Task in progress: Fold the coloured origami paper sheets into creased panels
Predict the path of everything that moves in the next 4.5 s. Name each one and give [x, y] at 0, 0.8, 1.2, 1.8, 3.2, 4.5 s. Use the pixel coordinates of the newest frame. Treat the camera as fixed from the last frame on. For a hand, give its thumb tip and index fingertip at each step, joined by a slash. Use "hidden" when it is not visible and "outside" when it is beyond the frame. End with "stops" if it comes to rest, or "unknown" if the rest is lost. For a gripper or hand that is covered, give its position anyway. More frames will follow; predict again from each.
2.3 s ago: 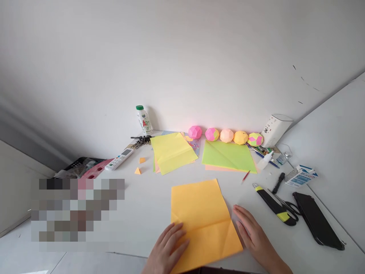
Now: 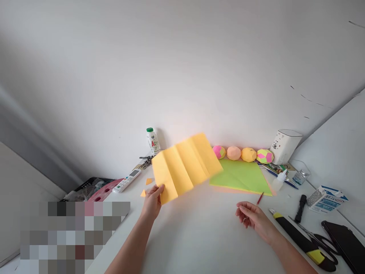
orange creased paper sheet: [186, 166] [171, 173] stops
lime green paper sheet: [241, 176] [241, 176] [241, 176] [238, 176] hidden [212, 161]
left hand: [168, 186]/[168, 186] [170, 189]/[172, 193] [180, 198]/[178, 193] [173, 192]/[174, 185] [173, 193]/[175, 189] [174, 190]/[175, 185]
right hand: [239, 206]/[237, 208] [235, 211]/[235, 217] [234, 214]/[233, 219] [217, 187]/[217, 181] unknown

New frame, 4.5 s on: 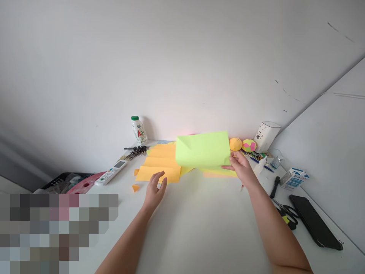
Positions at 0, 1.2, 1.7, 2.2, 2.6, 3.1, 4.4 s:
lime green paper sheet: [203, 150] [214, 201] [219, 185] [212, 202] [211, 205] [209, 210] [207, 207]
left hand: [166, 179]/[166, 174] [203, 230]/[200, 197] [188, 201]/[191, 196] [191, 209]/[197, 205] [197, 226]/[205, 231] [183, 254]/[179, 224] [215, 261]/[211, 234]
right hand: [230, 157]/[228, 158] [232, 200]/[225, 201] [225, 224]/[220, 207] [211, 248]/[206, 211] outside/[204, 227] [228, 255]/[221, 257] [212, 221]/[200, 218]

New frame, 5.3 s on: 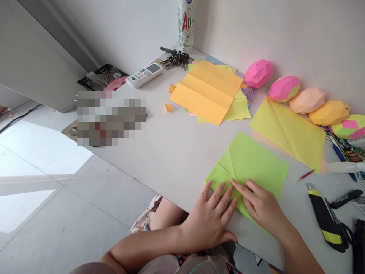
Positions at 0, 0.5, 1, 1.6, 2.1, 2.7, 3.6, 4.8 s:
left hand: [239, 242]/[237, 199] [241, 244]/[237, 199] [242, 249]/[237, 198] [241, 249]/[237, 199] [240, 246]/[235, 198] [239, 246]/[234, 199] [239, 249]/[235, 198] [236, 244]/[214, 192]
right hand: [246, 193]/[231, 181] [246, 192]/[230, 179] [246, 193]/[230, 180] [233, 178]/[219, 167] stops

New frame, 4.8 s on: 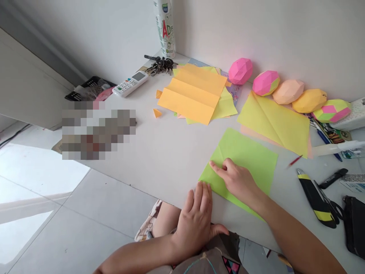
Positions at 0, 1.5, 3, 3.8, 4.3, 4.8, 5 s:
lime green paper sheet: [241, 167] [246, 173] [240, 172] [240, 172] [235, 174] stops
left hand: [233, 232]/[210, 188] [213, 179]/[212, 183] [232, 190]/[221, 170] [245, 197]/[222, 171] [241, 214]/[260, 207] [237, 210]/[258, 205] unknown
right hand: [226, 172]/[210, 164] [238, 176]/[232, 164] [271, 217]/[264, 205] [267, 216]/[263, 204] [269, 217]/[261, 205] stops

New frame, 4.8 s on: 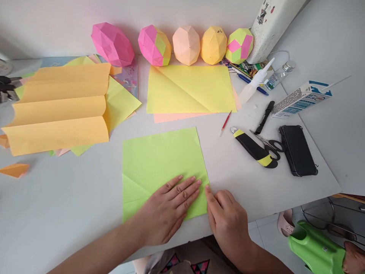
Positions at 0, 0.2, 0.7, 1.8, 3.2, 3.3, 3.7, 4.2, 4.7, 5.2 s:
lime green paper sheet: [165, 175] [165, 174] [165, 173] [165, 175] [162, 177] [162, 178] [163, 177] [166, 176] [159, 182] [159, 179]
right hand: [213, 198]/[205, 188] [213, 198]/[205, 188] [211, 204]/[213, 184] [227, 212]/[220, 202] [158, 230]/[150, 227] [161, 228]/[152, 225] [196, 214]/[179, 218] [238, 207]/[215, 209] [180, 238]/[163, 239] [143, 241]/[133, 231]

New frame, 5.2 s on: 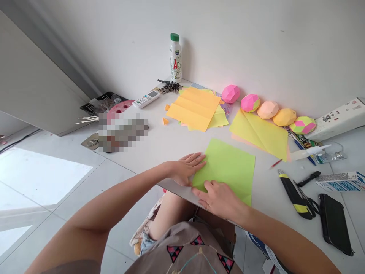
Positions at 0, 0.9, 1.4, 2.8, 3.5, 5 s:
lime green paper sheet: [226, 170] [225, 173] [226, 174] [228, 175] [241, 179] [231, 179]
left hand: [190, 185]/[205, 163] [197, 187]/[206, 165] [201, 196]/[209, 163] [203, 173]/[203, 158] [232, 210]/[235, 186] [234, 202]/[235, 178]
right hand: [201, 199]/[195, 190] [228, 197]/[231, 177] [228, 198]/[233, 187] [252, 185]/[251, 184] [258, 190]/[257, 181] [223, 159]/[228, 153]

